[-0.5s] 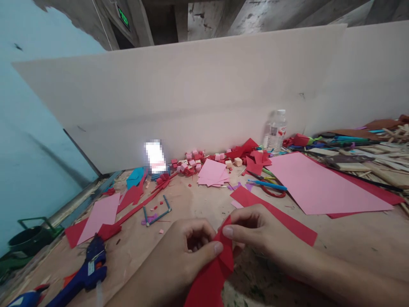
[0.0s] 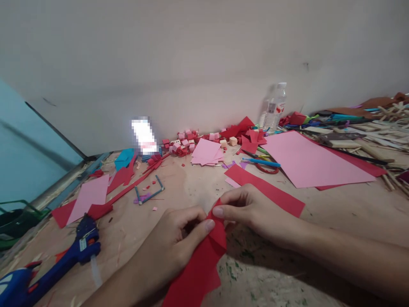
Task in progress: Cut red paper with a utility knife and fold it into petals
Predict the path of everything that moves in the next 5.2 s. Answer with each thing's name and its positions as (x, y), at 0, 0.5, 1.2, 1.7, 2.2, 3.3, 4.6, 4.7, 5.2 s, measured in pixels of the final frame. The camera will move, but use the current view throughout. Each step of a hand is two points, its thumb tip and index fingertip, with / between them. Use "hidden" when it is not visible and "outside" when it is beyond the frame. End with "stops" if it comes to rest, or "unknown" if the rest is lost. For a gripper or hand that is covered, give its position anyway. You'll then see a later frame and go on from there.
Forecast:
red paper strip: (199, 266) (199, 274) (202, 273) (202, 275) (204, 268) (203, 266) (224, 248) (236, 248) (231, 254)
left hand: (214, 219)/(208, 247) (217, 224)/(207, 252) (218, 219)/(213, 244) (217, 221)/(212, 248) (219, 217)/(207, 247) (204, 202)/(200, 225) (211, 213)/(210, 208) (202, 207)/(206, 207) (213, 207)/(209, 216)
right hand: (206, 217)/(215, 226) (211, 212)/(221, 226) (210, 221)/(220, 225) (211, 216)/(220, 221) (219, 185)/(219, 201) (206, 222)/(217, 230) (213, 215)/(208, 210) (214, 210)/(207, 208) (216, 207)/(208, 208)

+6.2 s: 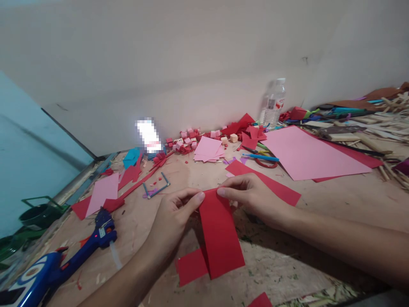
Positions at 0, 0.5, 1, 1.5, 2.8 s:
red paper strip: (220, 232) (217, 238) (216, 245) (218, 247) (221, 231)
left hand: (208, 193)/(211, 197) (208, 193)/(212, 201) (213, 199)/(216, 210) (214, 200)/(214, 214) (220, 207)/(216, 228)
right hand: (214, 194)/(217, 201) (214, 197)/(216, 206) (212, 202)/(217, 215) (213, 200)/(221, 215) (218, 188)/(229, 201)

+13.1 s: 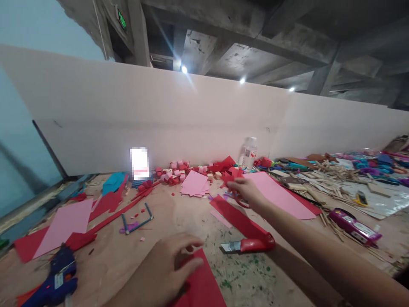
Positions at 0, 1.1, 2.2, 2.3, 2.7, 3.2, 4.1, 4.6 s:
red paper strip: (201, 286) (186, 231) (183, 219) (183, 219) (187, 221) (189, 226) (192, 269) (193, 274)
left hand: (201, 260)/(206, 248) (182, 222)/(162, 197) (187, 224)/(174, 221) (190, 225)/(180, 218) (189, 223)/(180, 216) (200, 235)/(193, 225) (201, 249)/(203, 259) (201, 249)/(199, 268)
right hand: (224, 180)/(226, 188) (205, 258)/(197, 198) (205, 231)/(199, 224) (205, 230)/(200, 221) (209, 232)/(208, 232) (205, 220)/(202, 224) (197, 242)/(206, 248) (198, 239)/(204, 246)

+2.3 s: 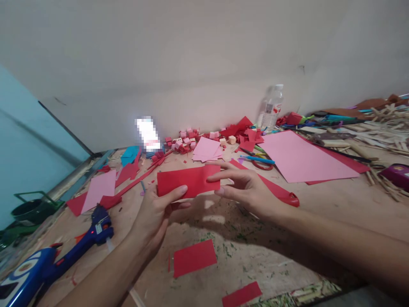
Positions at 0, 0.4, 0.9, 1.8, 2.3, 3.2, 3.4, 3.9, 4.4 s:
red paper strip: (190, 182) (194, 184) (198, 188) (204, 225) (205, 229) (206, 228) (207, 226) (205, 228) (204, 219)
left hand: (195, 186)/(186, 181) (195, 185)/(187, 179) (208, 196)/(201, 187) (210, 208)/(213, 217) (211, 208)/(210, 225) (213, 211)/(212, 229) (212, 212)/(211, 227) (211, 209)/(211, 226) (206, 199)/(207, 218)
right hand: (213, 191)/(207, 183) (218, 193)/(217, 193) (213, 181)/(212, 186) (204, 202)/(216, 208) (206, 199)/(214, 206) (211, 189)/(215, 201) (206, 209)/(213, 212) (205, 210)/(213, 215) (205, 202)/(218, 214)

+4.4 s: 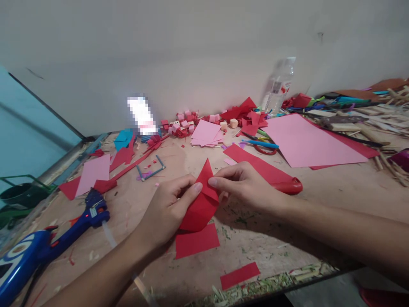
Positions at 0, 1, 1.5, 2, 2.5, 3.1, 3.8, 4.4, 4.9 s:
red paper strip: (201, 204) (203, 208) (208, 213) (208, 216) (209, 218) (205, 203) (194, 202) (210, 205) (199, 178)
left hand: (204, 184)/(205, 203) (207, 184)/(205, 204) (213, 194)/(207, 216) (213, 196)/(207, 218) (213, 200)/(204, 222) (207, 185)/(207, 203) (194, 173)/(194, 186) (197, 186)/(207, 181) (206, 184)/(208, 182)
right hand: (202, 186)/(217, 198) (201, 187)/(221, 201) (206, 179)/(232, 195) (209, 177)/(226, 192) (213, 167)/(225, 183) (205, 185)/(217, 198) (206, 191)/(211, 200) (215, 179)/(233, 191) (209, 185)/(205, 181)

